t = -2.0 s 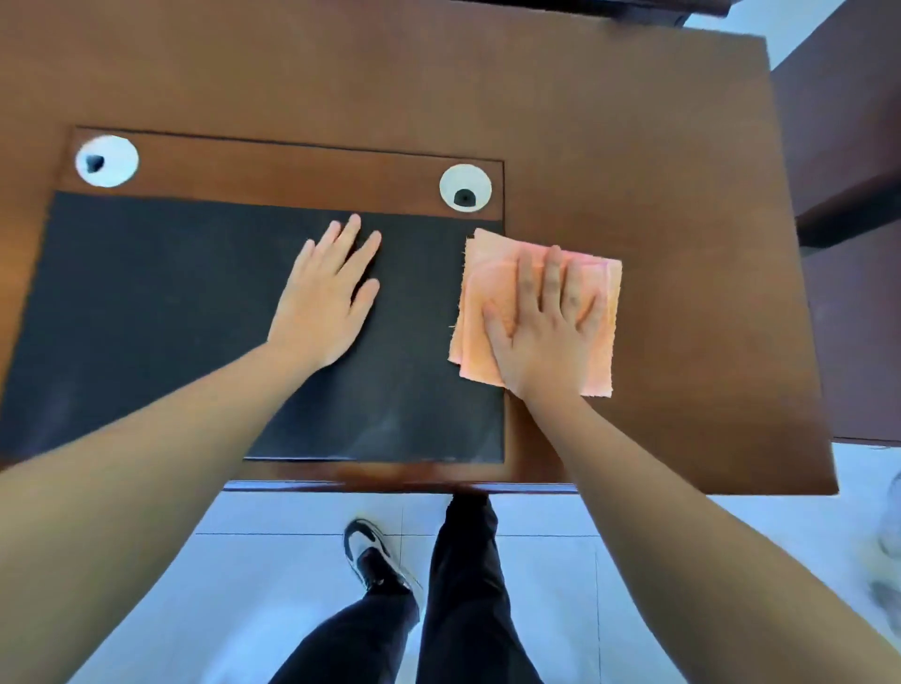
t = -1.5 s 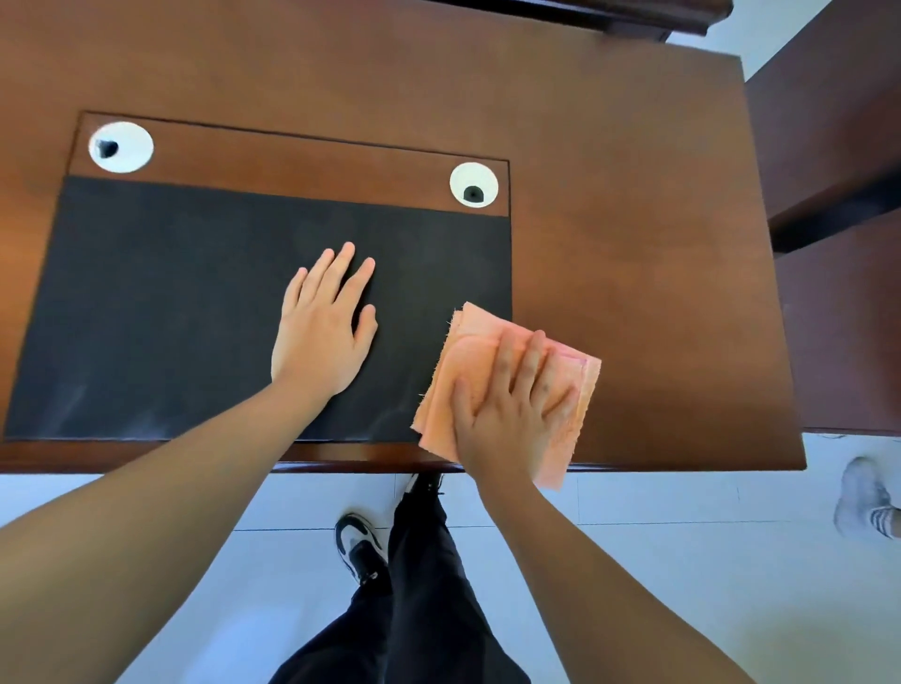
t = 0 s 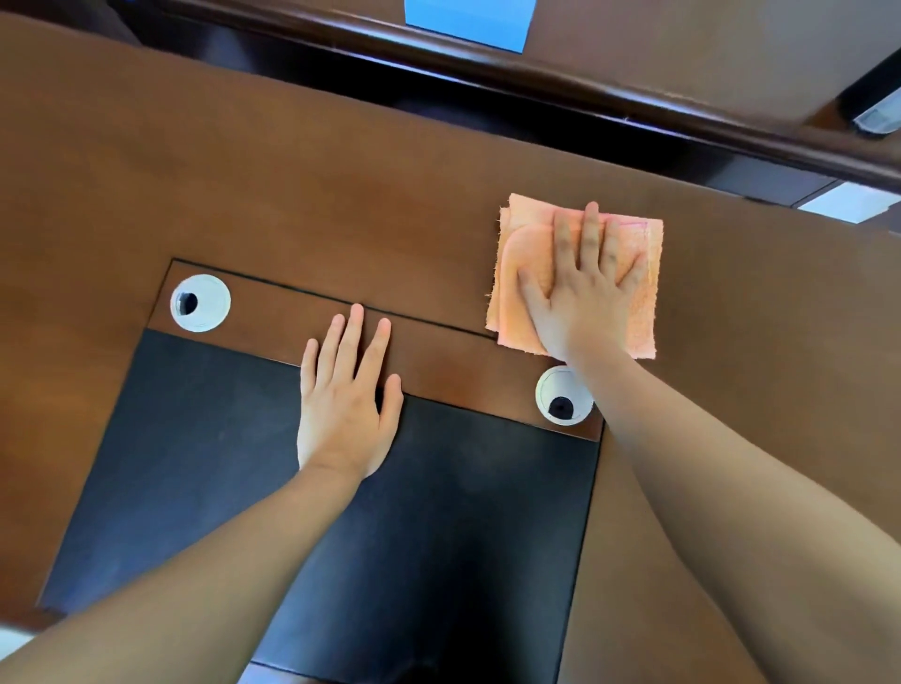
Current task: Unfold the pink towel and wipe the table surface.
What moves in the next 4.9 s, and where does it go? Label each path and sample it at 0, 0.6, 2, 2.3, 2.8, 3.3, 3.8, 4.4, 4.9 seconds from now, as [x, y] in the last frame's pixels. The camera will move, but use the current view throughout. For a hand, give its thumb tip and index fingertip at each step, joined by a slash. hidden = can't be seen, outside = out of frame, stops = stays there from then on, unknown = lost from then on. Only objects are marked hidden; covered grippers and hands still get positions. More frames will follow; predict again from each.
pink towel: [577, 278] [569, 217] [430, 634] [444, 548] [460, 397] [467, 241] [460, 203] [384, 452] [293, 606]
left hand: [386, 373]/[374, 321] [386, 373]/[375, 320] [272, 456]/[284, 413] [273, 357]/[273, 311] [276, 325]/[270, 273] [276, 323]/[270, 271] [277, 325]/[271, 272] [270, 334]/[269, 284] [179, 441]/[190, 387]
right hand: [529, 263]/[567, 217] [522, 205]/[560, 162] [391, 593]/[457, 559] [400, 516]/[462, 474] [414, 381]/[464, 331] [421, 227]/[462, 183] [413, 191]/[455, 147] [339, 434]/[395, 388] [255, 574]/[320, 539]

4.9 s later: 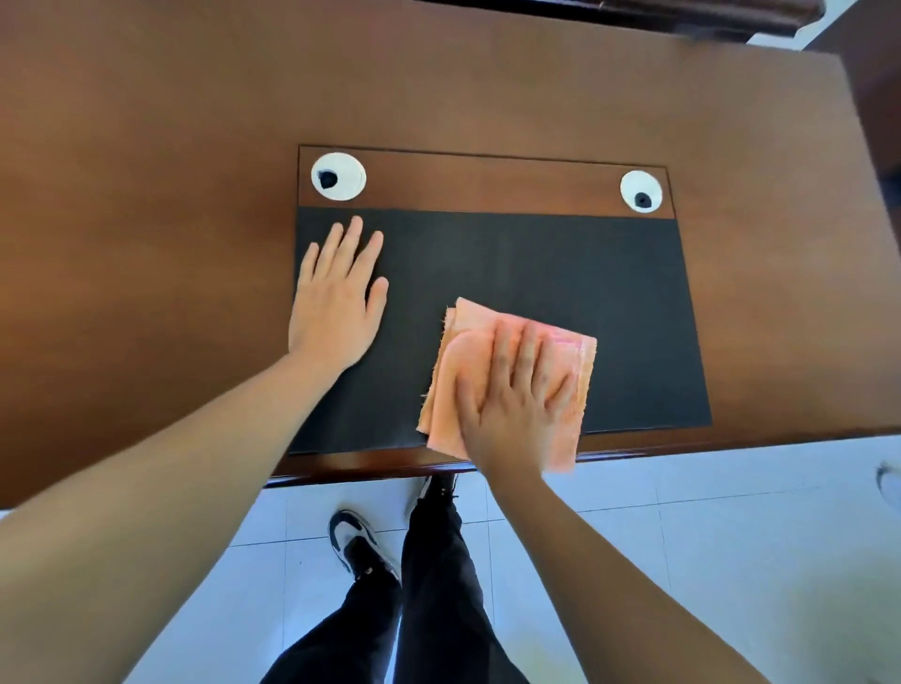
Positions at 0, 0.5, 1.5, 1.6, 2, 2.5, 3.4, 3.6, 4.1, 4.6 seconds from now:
pink towel: [508, 385] [492, 315] [452, 68] [443, 48] [437, 46] [447, 186] [400, 344] [401, 299] [393, 182] [380, 45]
left hand: [378, 276]/[371, 232] [343, 218]/[334, 187] [327, 157]/[308, 114] [328, 157]/[308, 114] [327, 155]/[309, 115] [332, 154]/[311, 116] [273, 202]/[275, 180] [249, 167]/[242, 135] [234, 130]/[220, 91] [235, 138]/[220, 95]
right hand: [469, 372]/[511, 330] [448, 302]/[487, 258] [410, 57]/[434, 23] [402, 36]/[425, 1] [396, 38]/[417, 3] [407, 180]/[437, 137] [356, 324]/[403, 282] [357, 286]/[400, 240] [349, 172]/[383, 129] [332, 27]/outside

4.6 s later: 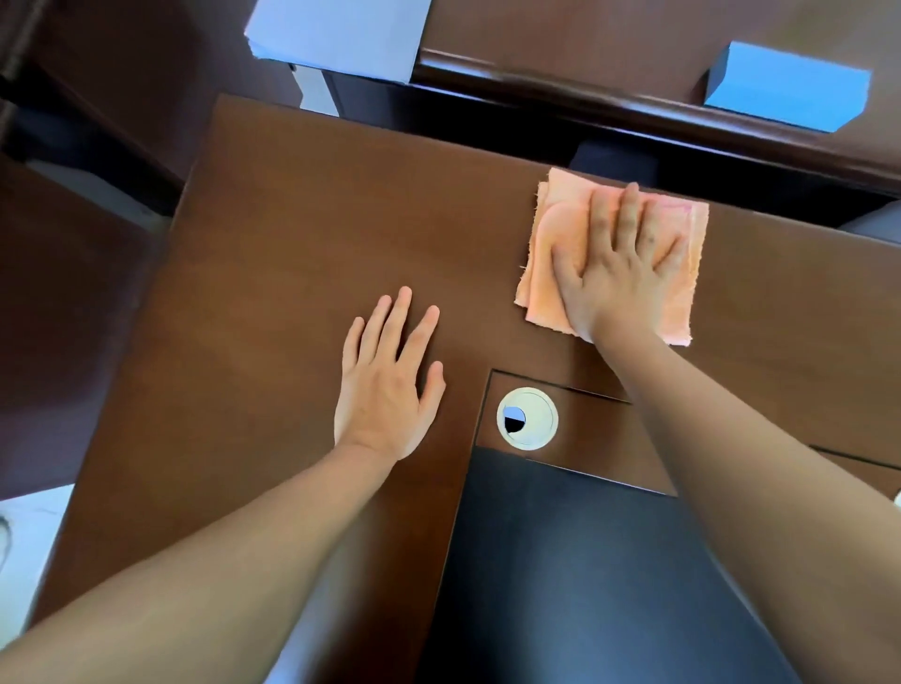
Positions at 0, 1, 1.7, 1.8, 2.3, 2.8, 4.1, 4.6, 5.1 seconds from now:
pink towel: [615, 260] [537, 463] outside [442, 662] [474, 494] [503, 298] [403, 498] [316, 652] [338, 520]
left hand: [429, 357]/[424, 304] [433, 373]/[429, 319] [317, 488]/[332, 442] [316, 477]/[331, 437] [313, 357]/[311, 308] [316, 352]/[313, 300] [296, 376]/[313, 330] [180, 473]/[190, 423] [188, 359]/[143, 304]
right hand: [565, 239]/[607, 196] [489, 442]/[542, 395] [396, 648]/[462, 612] [400, 623]/[465, 585] [429, 466]/[488, 422] [450, 281]/[502, 237] [358, 473]/[418, 430] [277, 617]/[345, 579] [296, 493]/[352, 446]

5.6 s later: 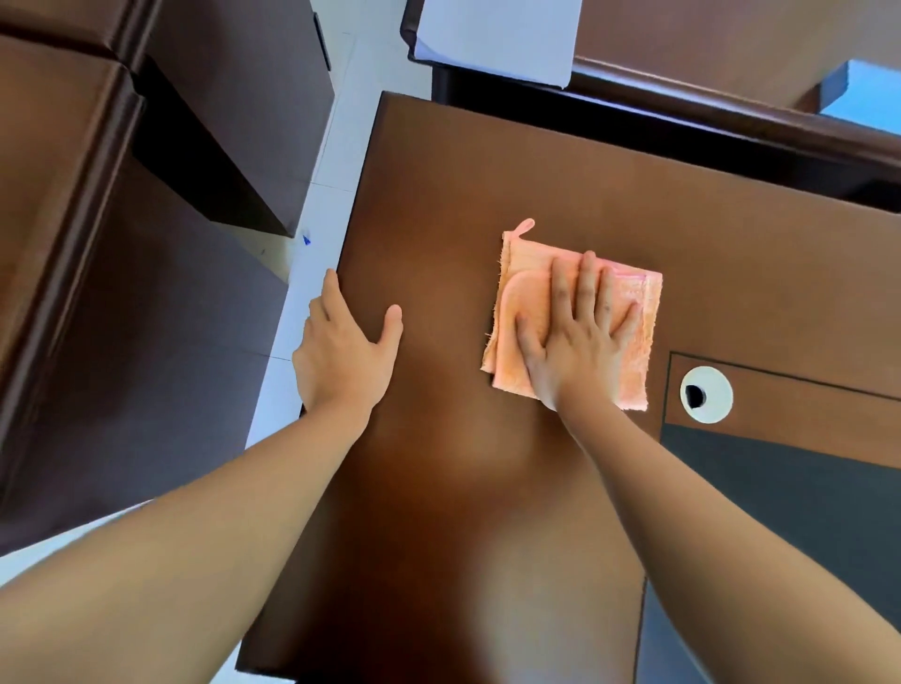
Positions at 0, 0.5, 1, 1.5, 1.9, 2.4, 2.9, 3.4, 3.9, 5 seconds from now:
pink towel: [573, 323] [562, 185] [547, 283] [476, 520] [417, 607] [439, 478] [458, 298] [441, 170] [434, 222] [360, 542]
left hand: [392, 306]/[329, 274] [391, 306]/[329, 275] [395, 305]/[331, 274] [379, 327]/[325, 279] [329, 385]/[318, 369] [334, 312]/[342, 321] [334, 302]/[344, 323] [325, 299]/[345, 330] [330, 303]/[347, 333] [290, 461]/[312, 454]
right hand: [527, 312]/[568, 263] [517, 171]/[552, 127] [501, 271]/[540, 225] [432, 499]/[487, 454] [373, 581]/[435, 538] [392, 459]/[443, 408] [409, 290]/[448, 236] [388, 161]/[418, 111] [382, 215]/[413, 161] [305, 518]/[356, 463]

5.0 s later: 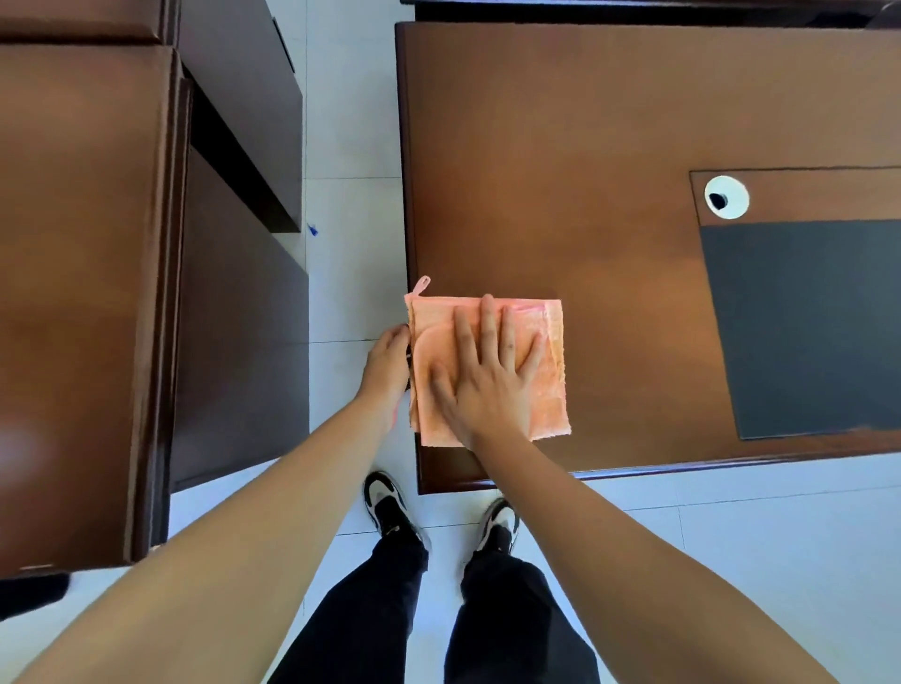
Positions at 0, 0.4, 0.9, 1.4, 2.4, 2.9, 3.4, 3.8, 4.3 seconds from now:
pink towel: [489, 369] [552, 394] [706, 363] [612, 334] [638, 260] [688, 229] [546, 194] [481, 173] [632, 150]
left hand: [410, 326]/[421, 328] [408, 349]/[415, 359] [409, 349]/[414, 366] [407, 352]/[420, 366] [411, 226]/[403, 240] [411, 224]/[406, 248] [415, 219]/[408, 247] [407, 226]/[413, 249] [400, 140]/[404, 171]
right hand: [439, 362]/[467, 310] [503, 394]/[521, 336] [664, 345]/[697, 304] [570, 315]/[606, 277] [595, 248]/[620, 202] [650, 210]/[685, 176] [502, 186]/[527, 145] [436, 170]/[447, 123] [592, 141]/[617, 99]

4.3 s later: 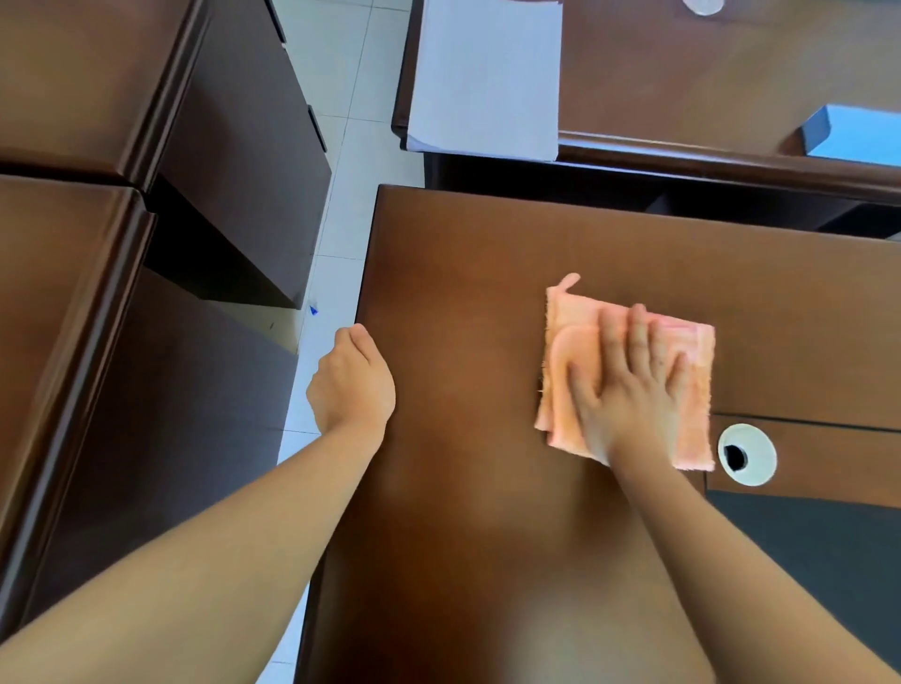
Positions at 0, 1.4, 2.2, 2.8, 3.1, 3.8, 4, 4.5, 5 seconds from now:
pink towel: [628, 381] [588, 267] [455, 268] [733, 287] [857, 292] [892, 340] [803, 355] [766, 417] outside
left hand: [349, 330]/[356, 353] [349, 330]/[360, 358] [352, 332]/[360, 352] [663, 351]/[653, 312] [686, 359]/[667, 317] [671, 360]/[664, 317] [671, 354]/[661, 319] [645, 478]/[625, 432] [647, 480]/[624, 431]
right hand: [580, 361]/[619, 312] [542, 250]/[575, 207] [403, 261]/[428, 211] [691, 270]/[711, 224] [817, 274]/[838, 231] [845, 316]/[881, 282] [759, 337]/[789, 296] [722, 412]/[733, 351] outside

